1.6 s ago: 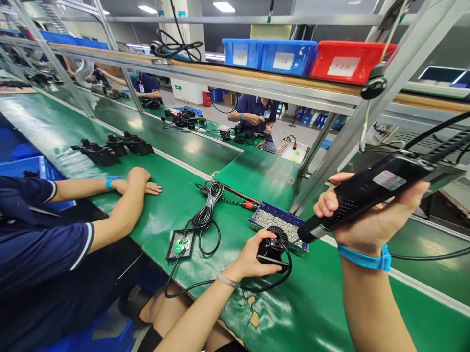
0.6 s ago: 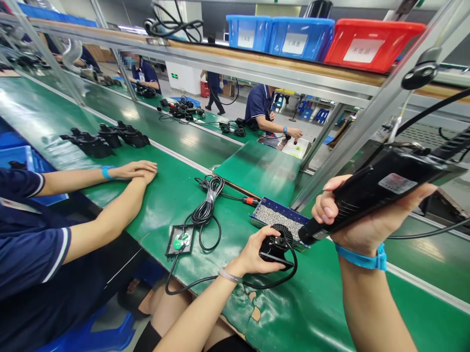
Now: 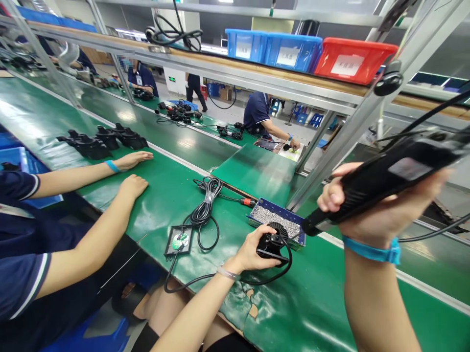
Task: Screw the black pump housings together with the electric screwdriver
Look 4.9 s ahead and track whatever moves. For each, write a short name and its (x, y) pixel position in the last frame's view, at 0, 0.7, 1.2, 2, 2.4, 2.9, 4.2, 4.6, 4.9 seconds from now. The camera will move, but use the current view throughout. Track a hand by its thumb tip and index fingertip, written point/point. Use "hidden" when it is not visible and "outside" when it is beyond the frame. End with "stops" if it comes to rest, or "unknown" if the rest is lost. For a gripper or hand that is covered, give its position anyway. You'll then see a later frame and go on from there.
black electric screwdriver: hidden (238, 167) (219, 163) (201, 163) (194, 163) (159, 157) hidden (403, 184) (375, 182)
left hand: (280, 265)/(274, 234) (285, 269)/(278, 236) (284, 271)/(279, 236) (281, 263)/(280, 234) (283, 261)/(282, 235) (281, 262)/(283, 236) (281, 242)/(283, 226) (281, 254)/(292, 222) (281, 255)/(291, 227)
right hand: (469, 163)/(337, 175) (375, 159)/(288, 176) (376, 165)/(283, 182) unknown

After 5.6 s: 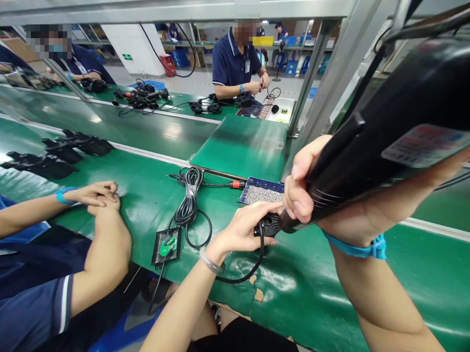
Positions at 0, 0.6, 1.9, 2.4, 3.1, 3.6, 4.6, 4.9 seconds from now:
black electric screwdriver: hidden (363, 187) (261, 203) (261, 203) (261, 203) (261, 203) (261, 203) (297, 142)
black pump housing with cord: (267, 228) (259, 223) (227, 332) (231, 330) (237, 330) (236, 328) (241, 232) (258, 225)
left hand: (280, 246)/(283, 207) (270, 227)/(258, 193) (189, 277)/(203, 253) (197, 289)/(205, 257) (161, 316)/(214, 267) outside/(212, 282) (252, 247)/(238, 209) (269, 247)/(266, 210)

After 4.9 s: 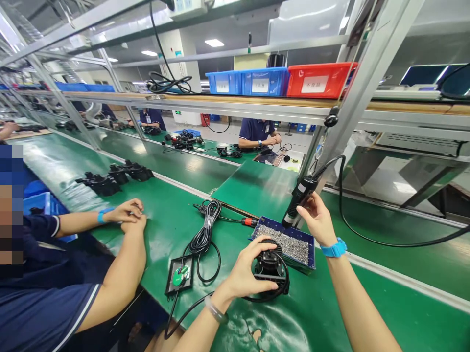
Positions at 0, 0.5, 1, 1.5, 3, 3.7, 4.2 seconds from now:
black electric screwdriver: (300, 198) hidden (327, 223) (319, 220) (327, 216) (339, 224) (326, 222)
black pump housing with cord: (269, 264) (273, 271) (275, 273) (275, 272) (275, 272) (274, 273) (271, 267)
left hand: (278, 291)/(277, 249) (287, 304)/(280, 259) (288, 300)/(282, 259) (289, 301)/(283, 260) (288, 304)/(284, 261) (287, 303)/(283, 261) (284, 289)/(276, 254)
right hand: (296, 206)/(302, 190) (361, 206)/(315, 195) (420, 193)/(310, 202) (406, 198)/(300, 208) (403, 202)/(299, 208) (436, 218)/(309, 222) (398, 200)/(332, 202)

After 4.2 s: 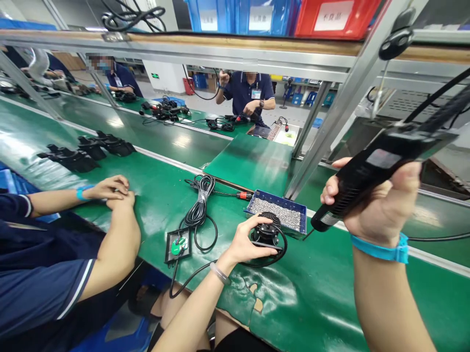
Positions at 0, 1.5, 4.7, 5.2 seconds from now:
black electric screwdriver: (365, 176) hidden (331, 175) (303, 163)
black pump housing with cord: (266, 235) (267, 237) (255, 233) (248, 278)
left hand: (278, 253)/(271, 223) (277, 260)/(274, 228) (264, 243)/(252, 216) (227, 281)/(231, 237)
right hand: (418, 160)/(337, 169) (429, 145)/(320, 167) (367, 150)/(318, 162) (285, 263)/(273, 236)

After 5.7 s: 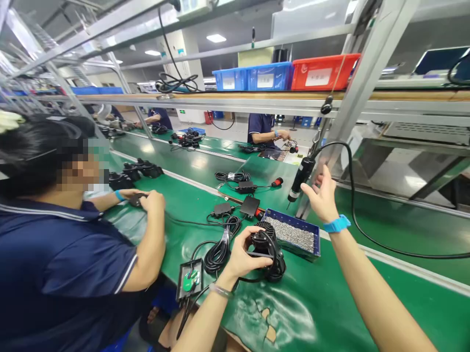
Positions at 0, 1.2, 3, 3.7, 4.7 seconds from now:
black electric screwdriver: (302, 176) (350, 194) hidden (328, 196) (320, 204)
black pump housing with cord: (263, 248) (276, 255) (278, 255) (278, 257) (265, 277)
left hand: (274, 262)/(262, 232) (287, 278)/(282, 245) (292, 284)/(286, 246) (288, 281)/(284, 248) (249, 275)/(251, 241)
right hand: (302, 185)/(321, 167) (395, 171)/(324, 189) unknown

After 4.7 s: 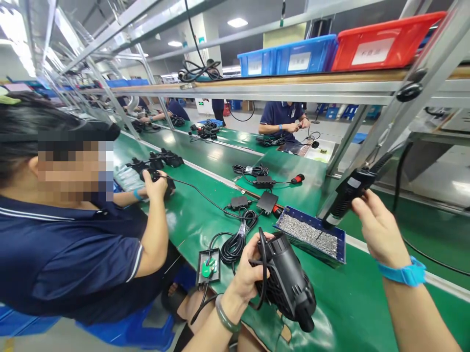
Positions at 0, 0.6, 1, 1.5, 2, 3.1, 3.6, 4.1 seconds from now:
black electric screwdriver: (360, 208) (352, 210) (404, 200) (396, 200) (378, 196) (376, 191) (374, 193) (372, 195)
black pump housing with cord: (286, 280) (286, 249) (293, 256) stops
left hand: (271, 276)/(271, 240) (298, 268)/(289, 236) (305, 282)/(299, 246) (304, 281)/(299, 246) (305, 283)/(301, 247) stops

